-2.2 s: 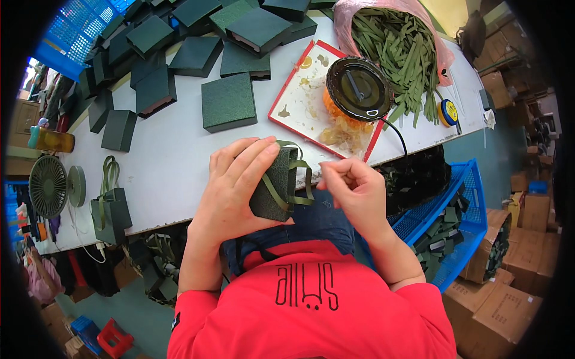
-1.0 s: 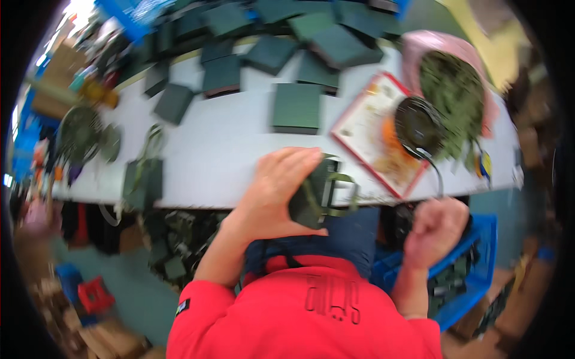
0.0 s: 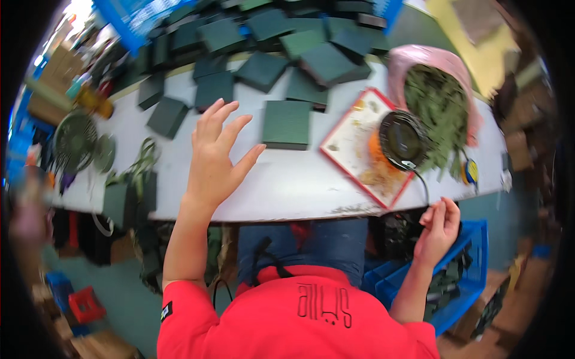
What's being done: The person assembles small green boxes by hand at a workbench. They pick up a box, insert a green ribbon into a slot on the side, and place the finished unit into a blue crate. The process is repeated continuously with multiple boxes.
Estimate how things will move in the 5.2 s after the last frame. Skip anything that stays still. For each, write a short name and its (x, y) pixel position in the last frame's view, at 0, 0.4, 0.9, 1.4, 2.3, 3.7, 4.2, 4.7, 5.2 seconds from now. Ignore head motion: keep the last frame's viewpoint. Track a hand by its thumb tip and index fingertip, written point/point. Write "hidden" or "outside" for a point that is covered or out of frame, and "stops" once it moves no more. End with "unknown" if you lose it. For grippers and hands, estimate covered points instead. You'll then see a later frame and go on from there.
dark green textured box: (287, 125) (288, 141) (264, 180) (280, 191) (283, 192) (285, 189) (287, 190) (301, 201) (309, 211)
olive green ribbon strip: hidden hidden hidden (431, 167) (399, 215) (395, 198) (394, 200) (351, 216) hidden
left hand: (251, 148)/(242, 116) (283, 168)/(285, 119) (256, 207)/(261, 162) (271, 218)/(288, 174) (274, 216)/(292, 175) (283, 213)/(286, 161) (283, 213)/(287, 162) (299, 230)/(308, 169) (304, 237)/(325, 181)
right hand: (441, 203)/(442, 196) (452, 195)/(444, 202) (418, 179)/(417, 173) (433, 171)/(435, 166) (414, 200)/(411, 196) (409, 171)/(405, 176) (405, 171)/(404, 178) (356, 215)/(357, 219) (322, 234)/(330, 236)

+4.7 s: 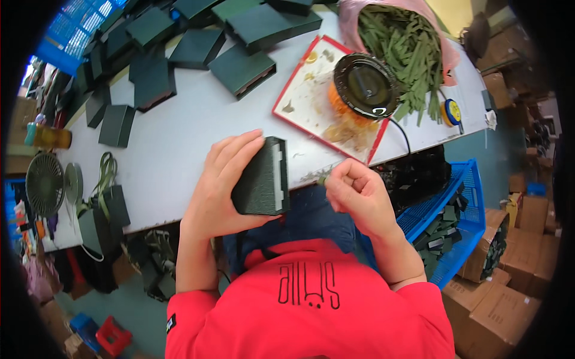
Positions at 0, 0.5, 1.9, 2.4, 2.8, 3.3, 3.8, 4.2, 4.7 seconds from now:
dark green textured box: (262, 177) (272, 187) (249, 184) (255, 183) (282, 186) (283, 187) (282, 185) (285, 202) (284, 206)
olive green ribbon strip: (323, 182) hidden (331, 181) (344, 187) (350, 190) (351, 190) (356, 193) (348, 226) (349, 230)
left hand: (269, 208)/(260, 140) (276, 216)/(281, 149) (254, 213)/(246, 149) (263, 213)/(254, 152) (283, 216)/(289, 156) (281, 217)/(291, 157) (278, 215)/(287, 153) (283, 231)/(297, 155) (284, 235)/(302, 162)
right hand: (328, 181)/(331, 184) (294, 208)/(305, 209) (384, 161)/(366, 148) (390, 143)/(379, 142) (377, 124)/(365, 137) (373, 120)/(362, 135) (374, 129)/(365, 142) (326, 183)/(326, 194) (314, 191)/(323, 205)

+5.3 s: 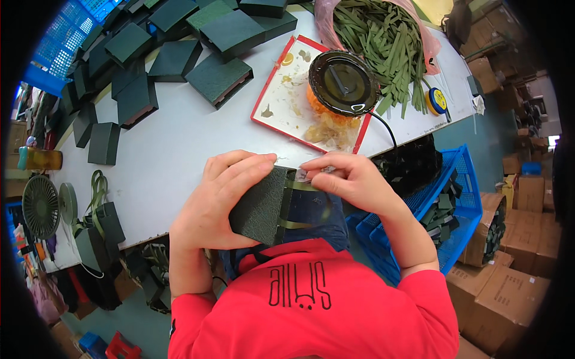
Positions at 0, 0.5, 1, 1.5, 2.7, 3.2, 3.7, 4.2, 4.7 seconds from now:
dark green textured box: (262, 206) (273, 209) (216, 171) (255, 181) (150, 172) (192, 180) (200, 180) stops
olive green ribbon strip: (328, 210) (310, 218) (282, 151) (306, 156) hidden (192, 186) (202, 185) stops
left hand: (262, 231)/(273, 168) (266, 230)/(286, 174) (228, 199)/(205, 137) (259, 201)/(256, 152) (165, 183)/(152, 194) (202, 208)/(196, 161) (213, 208)/(205, 154) stops
right hand: (312, 180)/(304, 177) (292, 189)/(299, 198) (429, 129)/(416, 136) (273, 204)/(279, 208) (385, 114)/(381, 105) (386, 106)/(388, 102) (391, 104)/(389, 94) (405, 98)/(404, 94) (412, 93)/(400, 84)

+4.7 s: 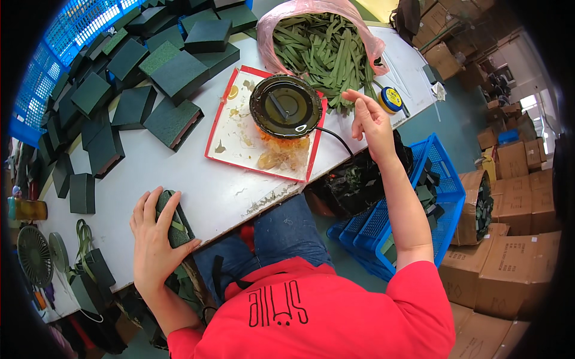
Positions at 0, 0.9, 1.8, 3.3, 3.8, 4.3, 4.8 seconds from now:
dark green textured box: (173, 220) hidden (185, 216) (215, 223) (222, 228) (208, 220) (217, 224)
olive green ribbon strip: (177, 226) hidden (187, 222) (211, 231) (218, 234) (203, 226) (213, 229)
olive green ribbon strip: hidden (327, 124) (327, 179) (238, 232) (238, 231) (237, 229) (235, 224)
right hand: (360, 99)/(348, 93) (336, 129)/(329, 121) (338, 169)/(335, 170) (239, 239)/(250, 241) (240, 242)/(256, 246) (274, 186)/(270, 181) (237, 224)/(244, 221)

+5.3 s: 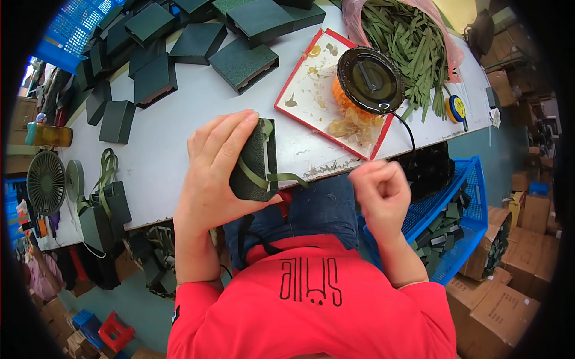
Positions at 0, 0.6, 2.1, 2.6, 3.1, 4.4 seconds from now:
dark green textured box: (254, 162) (259, 182) (290, 189) (283, 186) (291, 195) (285, 185)
olive green ribbon strip: (243, 168) (243, 192) (281, 196) (272, 190) (281, 197) (277, 190)
olive green ribbon strip: (293, 178) (323, 184) (337, 173) (336, 204) (321, 227) (318, 168)
left hand: (272, 195)/(256, 116) (278, 218)/(261, 139) (298, 223)/(305, 151) (294, 225)/(294, 142) (299, 232)/(308, 148) (291, 216)/(300, 145)
right hand: (353, 182)/(362, 183) (370, 169)/(356, 155) (384, 113)/(374, 123) (363, 159)/(357, 166) (316, 178)/(321, 191) (301, 195)/(308, 199)

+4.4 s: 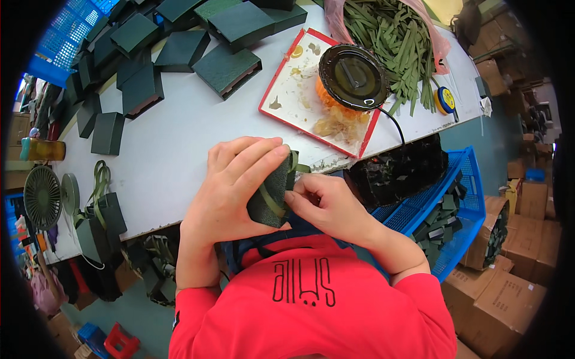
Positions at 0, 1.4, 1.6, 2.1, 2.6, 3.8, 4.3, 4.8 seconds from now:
dark green box with ribbon handles: (93, 240) (93, 240) (93, 240) (94, 240) (96, 241) (149, 274) hidden hidden
dark green box with ribbon handles: (113, 215) (113, 215) (113, 215) (113, 215) (113, 215) (152, 263) hidden hidden
dark green textured box: (272, 188) (268, 179) (255, 178) (79, 220) (82, 233) (140, 279) hidden hidden
olive green ribbon strip: (265, 194) (262, 187) (255, 184) hidden hidden hidden hidden hidden
olive green ribbon strip: (305, 170) (305, 158) (299, 162) (86, 144) (95, 193) hidden hidden hidden
left hand: (281, 218)/(284, 147) (278, 210)/(281, 145) (270, 203)/(257, 137) (107, 206)/(62, 196) (96, 229)/(60, 220) (156, 279)/(142, 278) (163, 243)/(143, 244) (154, 252)/(157, 248)
right hand: (290, 197)/(298, 200) (304, 178)/(305, 180) (323, 172)/(325, 172) (344, 161)/(340, 175) (256, 211)/(250, 208) (168, 270)/(153, 264) (214, 230)/(210, 229) (249, 230)/(243, 226)

